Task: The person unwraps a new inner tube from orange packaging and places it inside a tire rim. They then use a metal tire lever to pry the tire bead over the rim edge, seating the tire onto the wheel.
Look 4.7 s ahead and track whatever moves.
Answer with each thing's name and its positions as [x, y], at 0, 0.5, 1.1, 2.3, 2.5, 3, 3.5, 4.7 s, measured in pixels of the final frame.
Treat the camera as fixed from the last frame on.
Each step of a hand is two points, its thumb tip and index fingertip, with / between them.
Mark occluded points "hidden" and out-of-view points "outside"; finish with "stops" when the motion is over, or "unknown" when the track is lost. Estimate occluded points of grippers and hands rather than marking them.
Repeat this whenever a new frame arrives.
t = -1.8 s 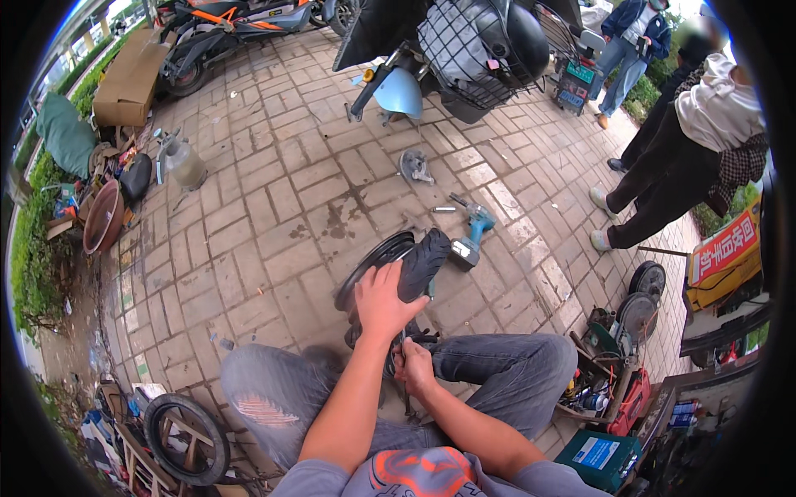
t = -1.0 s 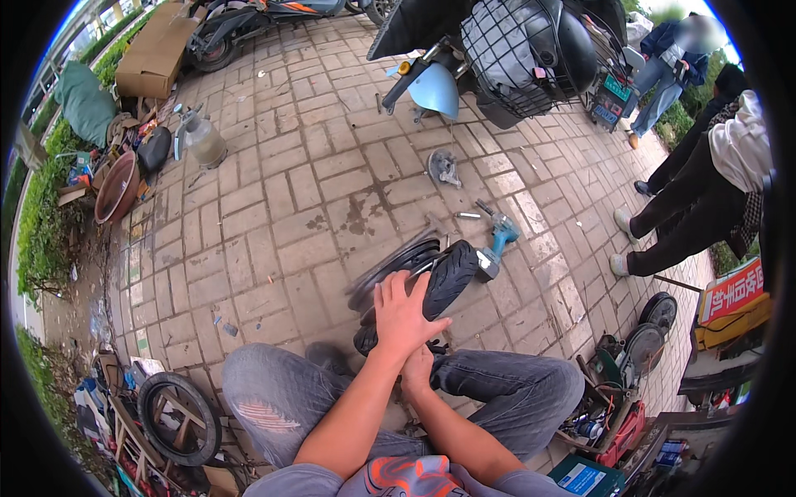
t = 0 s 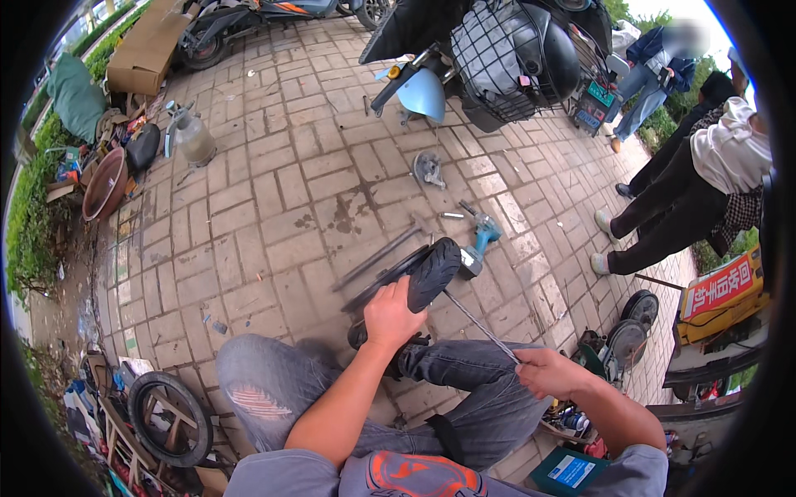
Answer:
scooter wheel with black tire: [403, 286] [425, 294] [425, 283] [409, 286] [410, 290] [407, 278] [435, 290] [416, 296]
long metal tire lever: [483, 329] hidden hidden [438, 340] [454, 344] [462, 330] hidden hidden
left hand: [420, 304]/[406, 276] [429, 299]/[418, 269] [419, 280]/[410, 252] [422, 300]/[412, 274] [429, 305]/[417, 276] [423, 288]/[403, 253] [432, 288]/[439, 263] [414, 281]/[407, 248]
right hand: [511, 368]/[501, 371] [428, 304]/[417, 295] [397, 314]/[395, 307] [439, 376]/[429, 375] [464, 388]/[455, 376] [465, 334]/[461, 347] [432, 297]/[421, 288] [398, 329]/[398, 320]

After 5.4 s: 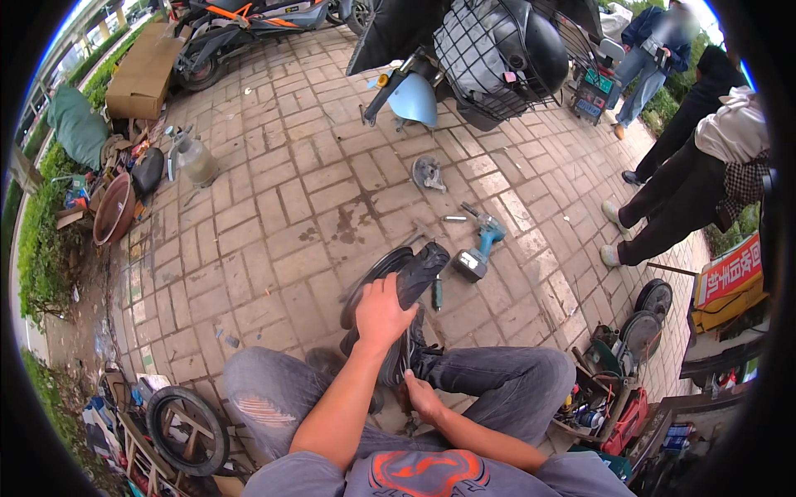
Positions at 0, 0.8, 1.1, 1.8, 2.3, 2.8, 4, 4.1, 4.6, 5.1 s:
scooter wheel with black tire: [394, 292] [402, 308] [390, 285] [404, 302] [406, 301] [422, 302] [410, 306] [410, 306] [396, 286] [403, 296]
long metal tire lever: [409, 352] [493, 320] [465, 321] [442, 356] hidden hidden hidden hidden [432, 345] [486, 323]
left hand: [411, 307]/[393, 274] [420, 327]/[402, 295] [410, 295]/[382, 265] [394, 290]/[397, 268] [396, 292]/[391, 261] [413, 294]/[404, 260] [422, 294]/[415, 258] [418, 290]/[414, 258] [419, 303]/[389, 266] [411, 313]/[388, 274]
right hand: [411, 369]/[401, 389] [540, 340]/[536, 335] [465, 324]/[469, 336] [425, 291]/[425, 306] [410, 304]/[394, 300] [409, 332]/[408, 325] [417, 341]/[413, 334] [418, 333]/[417, 325] [436, 372]/[441, 382] [534, 350]/[542, 351]

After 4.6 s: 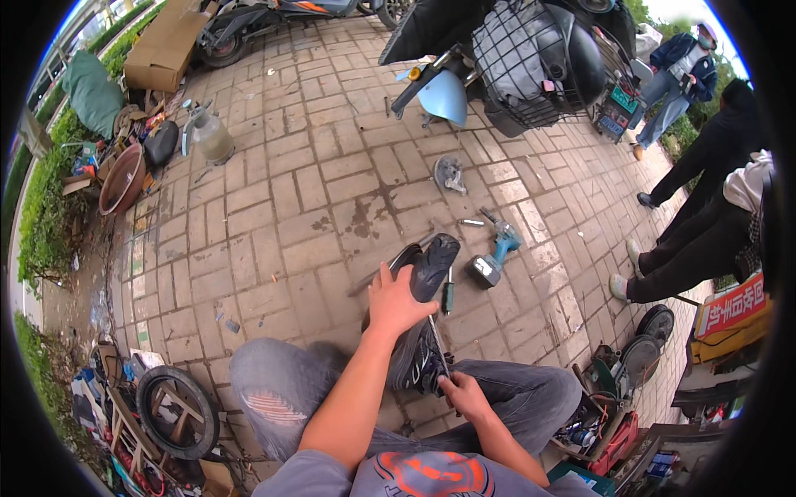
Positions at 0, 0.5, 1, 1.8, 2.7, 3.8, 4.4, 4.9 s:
scooter wheel with black tire: [413, 288] [419, 298] [403, 298] [376, 297] [388, 296] [396, 324] [403, 326] [407, 330]
long metal tire lever: [440, 350] [503, 339] [476, 295] [461, 339] [429, 305] [483, 359] [473, 351] [473, 351]
left hand: [435, 307]/[408, 267] [427, 317]/[407, 274] [400, 302]/[374, 262] [353, 315]/[325, 275] [376, 306]/[346, 269] [343, 315]/[336, 310] [397, 289]/[391, 280] [389, 302]/[386, 296]
right hand: [442, 378]/[445, 389] [547, 368]/[553, 368] [526, 313]/[532, 315] [496, 354]/[507, 354] [456, 310]/[456, 305] [512, 379]/[520, 382] [512, 385]/[514, 382] [492, 391]/[495, 386]

